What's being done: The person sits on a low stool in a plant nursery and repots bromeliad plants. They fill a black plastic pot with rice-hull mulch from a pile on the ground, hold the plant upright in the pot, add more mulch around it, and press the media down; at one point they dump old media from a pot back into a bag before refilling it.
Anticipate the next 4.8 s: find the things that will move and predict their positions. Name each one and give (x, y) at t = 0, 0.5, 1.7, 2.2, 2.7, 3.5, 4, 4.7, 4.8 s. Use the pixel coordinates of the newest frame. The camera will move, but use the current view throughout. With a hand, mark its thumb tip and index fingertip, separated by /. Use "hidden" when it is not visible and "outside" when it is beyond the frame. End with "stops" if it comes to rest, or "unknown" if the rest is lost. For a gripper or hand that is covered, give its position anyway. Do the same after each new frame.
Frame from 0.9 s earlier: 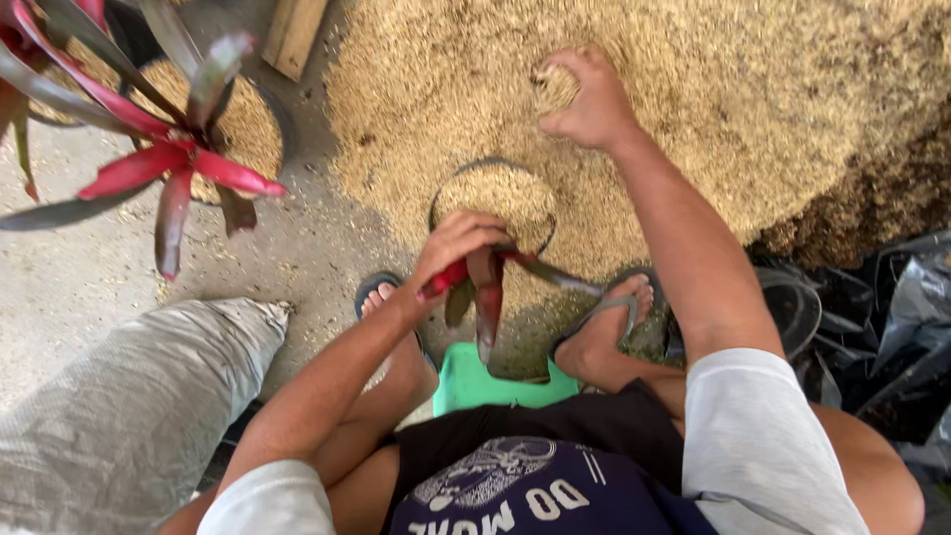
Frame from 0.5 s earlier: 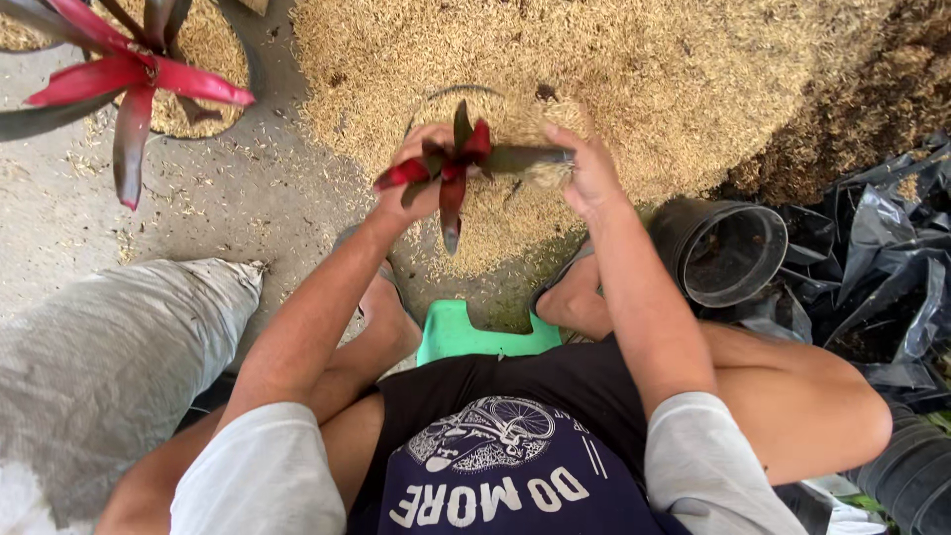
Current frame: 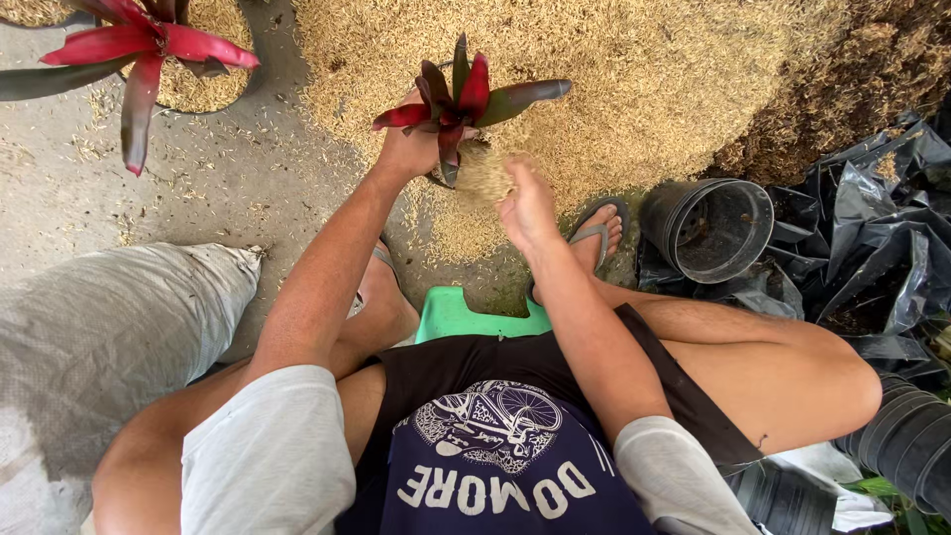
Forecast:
small red and green bromeliad: (450, 116) (447, 130) (454, 140) (458, 147) (463, 171) (466, 164) (456, 157) (463, 142) (469, 145)
left hand: (464, 124)/(458, 113) (470, 143)/(461, 127) (457, 143)/(467, 127) (468, 154)/(469, 131) (469, 173)/(473, 146) (471, 165)/(475, 140) (460, 153)/(463, 129) (457, 169)/(458, 114) (463, 158)/(471, 116)
right hand: (506, 159)/(502, 151) (540, 129)/(538, 126) (524, 133)/(526, 114) (544, 124)/(587, 98) (540, 114)/(546, 70) (516, 135)/(492, 118) (511, 124)/(521, 90) (493, 138)/(480, 106) (500, 147)/(485, 119)

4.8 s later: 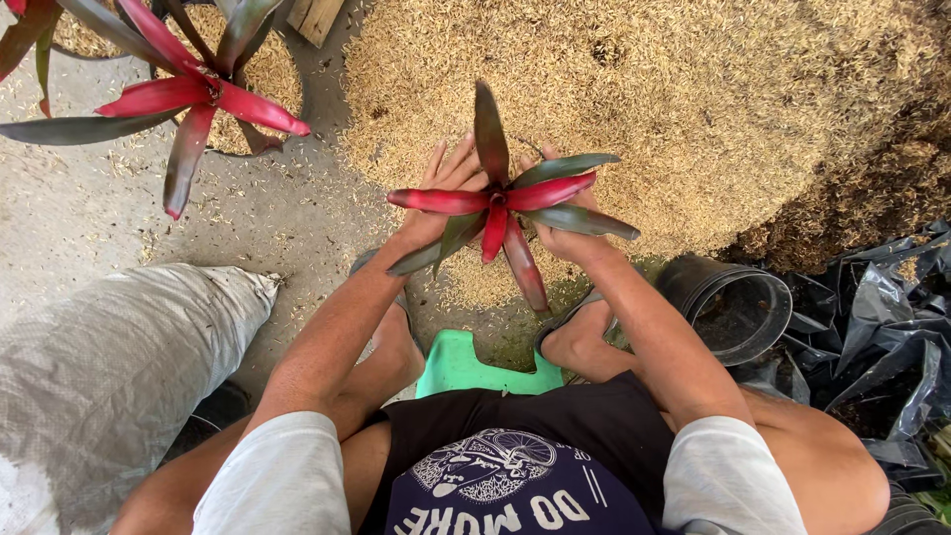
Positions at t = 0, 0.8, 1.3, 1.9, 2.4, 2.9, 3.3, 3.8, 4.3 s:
left hand: (490, 210)/(503, 172) (484, 207)/(498, 175) (486, 212)/(500, 173) (481, 208)/(490, 160) (482, 209)/(488, 158) (484, 212)/(490, 167) (483, 221)/(480, 165) (467, 198)/(480, 163) (468, 245)/(469, 184)
right hand: (528, 203)/(516, 174) (522, 210)/(513, 177) (505, 197)/(496, 159) (522, 213)/(519, 201) (518, 193)/(506, 164) (580, 187)/(583, 169) (542, 200)/(550, 178) (500, 195)/(497, 145) (526, 229)/(522, 201)

